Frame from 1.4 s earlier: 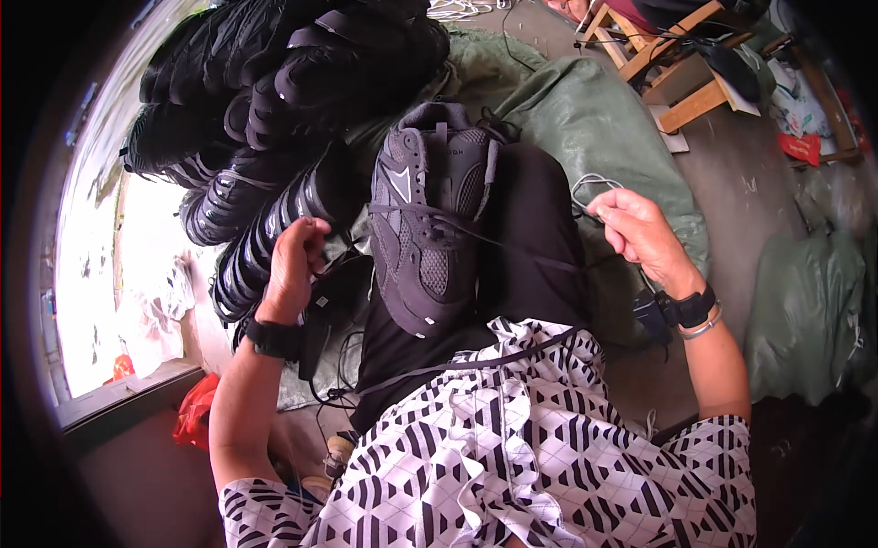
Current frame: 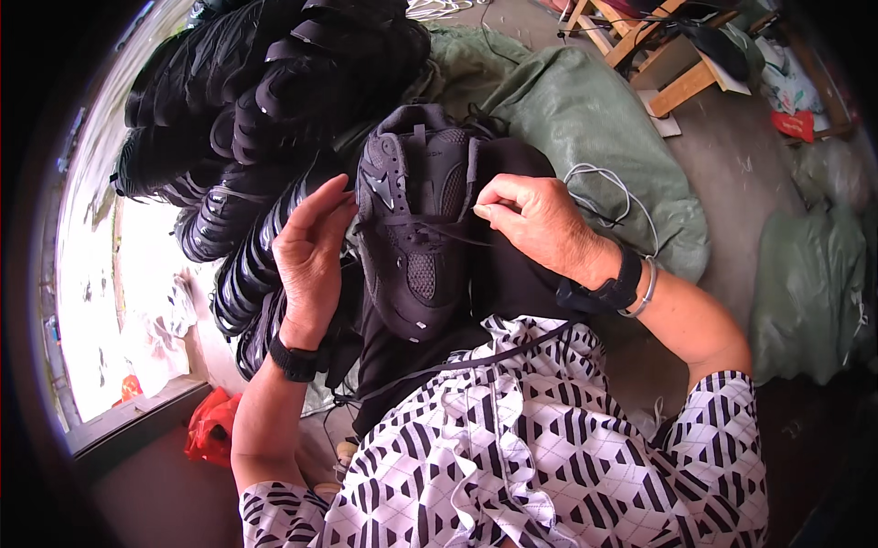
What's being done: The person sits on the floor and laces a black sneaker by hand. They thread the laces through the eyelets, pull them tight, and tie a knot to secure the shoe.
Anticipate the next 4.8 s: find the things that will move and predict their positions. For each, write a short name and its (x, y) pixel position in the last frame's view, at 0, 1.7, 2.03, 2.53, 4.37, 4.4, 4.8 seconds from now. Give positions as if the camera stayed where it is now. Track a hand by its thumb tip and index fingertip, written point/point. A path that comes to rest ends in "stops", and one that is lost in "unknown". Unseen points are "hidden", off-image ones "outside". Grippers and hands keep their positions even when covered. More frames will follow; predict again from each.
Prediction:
black sneaker: (417, 222) (406, 237) (406, 237) (415, 232) (414, 216) stops
black shoelace: (425, 225) (398, 239) (407, 233) (412, 212) (432, 213) (432, 212) (427, 207)
left hand: (346, 214)/(342, 184) (381, 235)/(378, 210) (420, 197)/(405, 205) (405, 146)/(417, 176) (403, 248)/(407, 213) (405, 252)/(412, 218) (378, 229)/(378, 213)
right hand: (482, 207)/(490, 209) (478, 213)/(469, 205) (462, 217)/(468, 212) (451, 172)/(457, 166) (511, 161)/(509, 178) (496, 170)/(496, 186) (564, 136)/(562, 136)

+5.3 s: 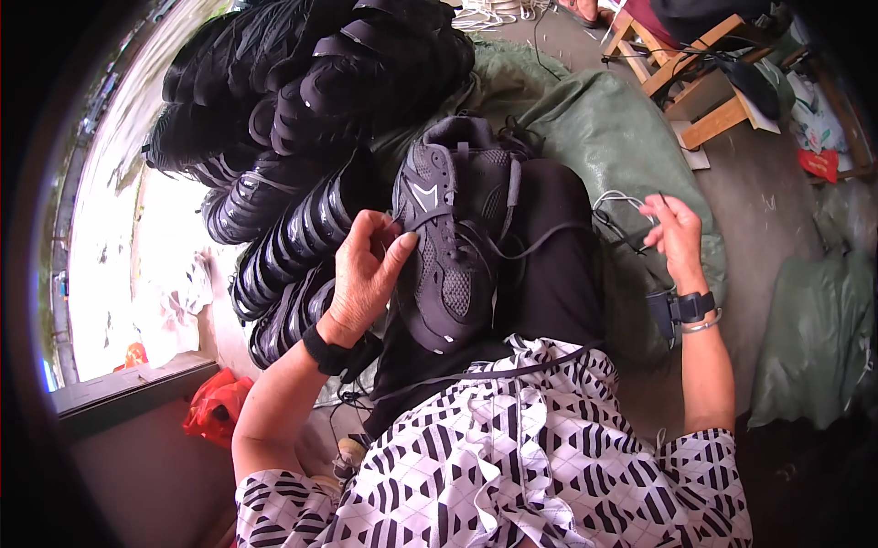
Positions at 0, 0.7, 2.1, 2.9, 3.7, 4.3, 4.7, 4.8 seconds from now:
black shoelace: (462, 236) (457, 229) (474, 223) (463, 231) stops
left hand: (412, 236)/(395, 229) (317, 151)/(321, 157) (456, 237)/(460, 212) (392, 202)/(405, 196) (428, 214)/(421, 223) (442, 220)/(436, 203) (417, 228)/(427, 212) (422, 233)/(427, 217)
right hand: (655, 200)/(645, 200) (531, 247)/(542, 235) (539, 173)/(529, 153) (522, 219)/(532, 223) (523, 225)/(522, 221) (525, 227)/(530, 225) (509, 223)/(515, 222) (511, 227)/(516, 225)

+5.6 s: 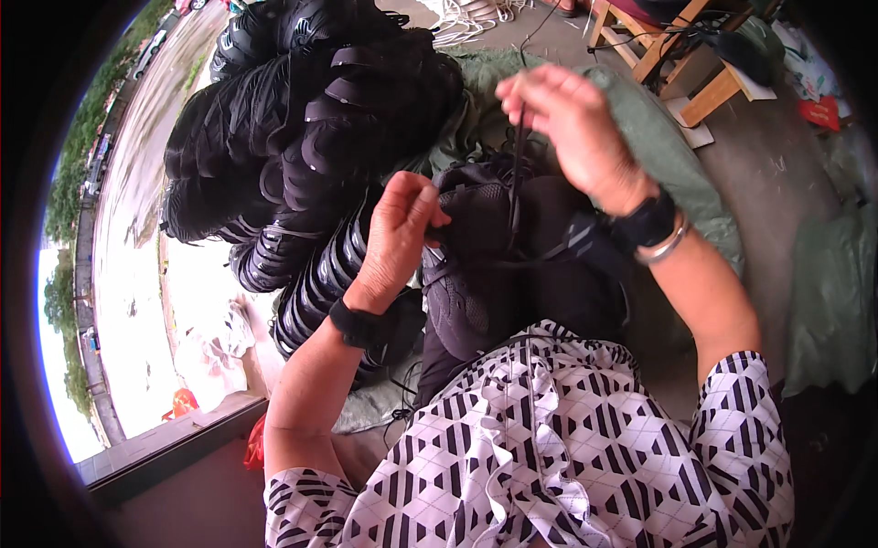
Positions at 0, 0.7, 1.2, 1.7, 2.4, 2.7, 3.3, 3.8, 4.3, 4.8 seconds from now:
black shoelace: (501, 249) (479, 255) (478, 253) (485, 253) (496, 242) (484, 251) (469, 249) (479, 246) stops
left hand: (436, 190)/(439, 194) (435, 234)/(437, 229) (451, 237)/(449, 230) (463, 240)/(472, 217) (486, 240)/(488, 232) (534, 313)/(537, 301) (447, 233)/(437, 234) (461, 238)/(454, 236) stops
right hand: (523, 75)/(515, 94) (535, 208)/(529, 214) (529, 206)/(525, 216) (536, 202)/(527, 201) (521, 185)/(521, 185) (498, 211)/(503, 213) (499, 219)/(495, 219) (500, 224)/(502, 220) (500, 225)/(502, 220) (487, 227)/(491, 237)

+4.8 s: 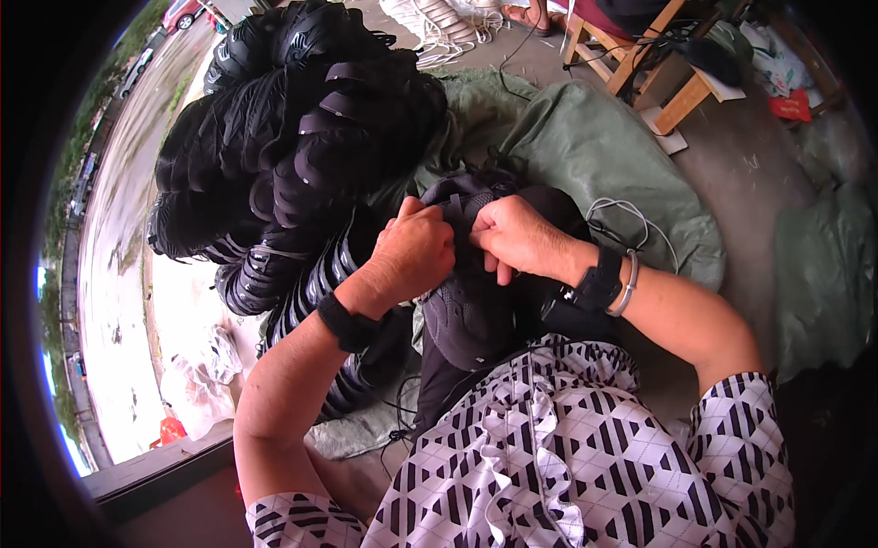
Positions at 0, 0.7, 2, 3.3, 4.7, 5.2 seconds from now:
left hand: (444, 253)/(443, 252) (452, 244)/(440, 247) (227, 292)/(239, 274) (429, 256)/(415, 244) (326, 227)/(334, 215) (322, 258)/(325, 251)
right hand: (474, 240)/(478, 249) (490, 267)/(515, 257) (700, 175)/(693, 194) (590, 182)/(583, 180) (514, 227)/(510, 219) (550, 251)/(554, 252)

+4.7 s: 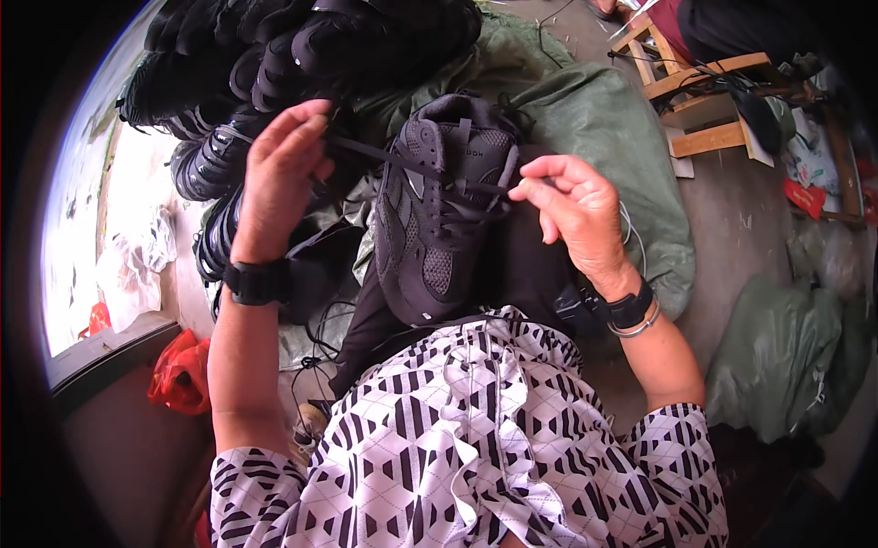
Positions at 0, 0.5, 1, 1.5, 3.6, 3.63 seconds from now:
left hand: (316, 116)/(329, 106) (296, 152)/(301, 145) (308, 161)/(311, 154) (383, 160)/(393, 158) (419, 185)/(441, 168) (412, 186)/(433, 168)
right hand: (530, 187)/(527, 176) (552, 224)/(554, 226) (574, 182)/(572, 171) (507, 191)/(516, 188) (506, 190)/(509, 187) (504, 194)/(509, 189)

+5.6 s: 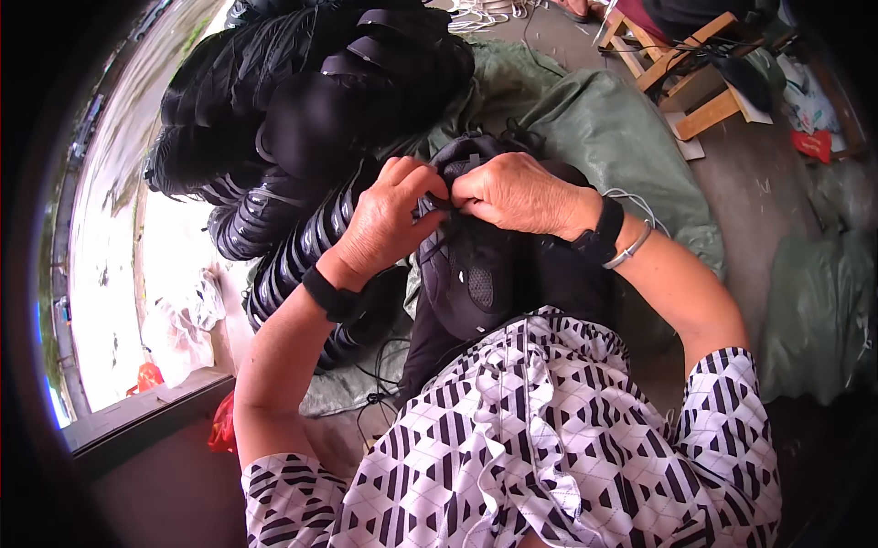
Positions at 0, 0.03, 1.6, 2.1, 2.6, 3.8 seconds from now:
black shoelace: (458, 226) (458, 227) (529, 199) (559, 167) (485, 206) (480, 217)
left hand: (436, 218)/(441, 197) (439, 218)/(442, 197) (430, 193)/(432, 163) (506, 103)/(517, 129) (227, 200)/(236, 198) (389, 196)/(400, 194)
right hand: (469, 207)/(466, 201) (470, 206)/(467, 201) (839, 160)/(843, 172) unknown

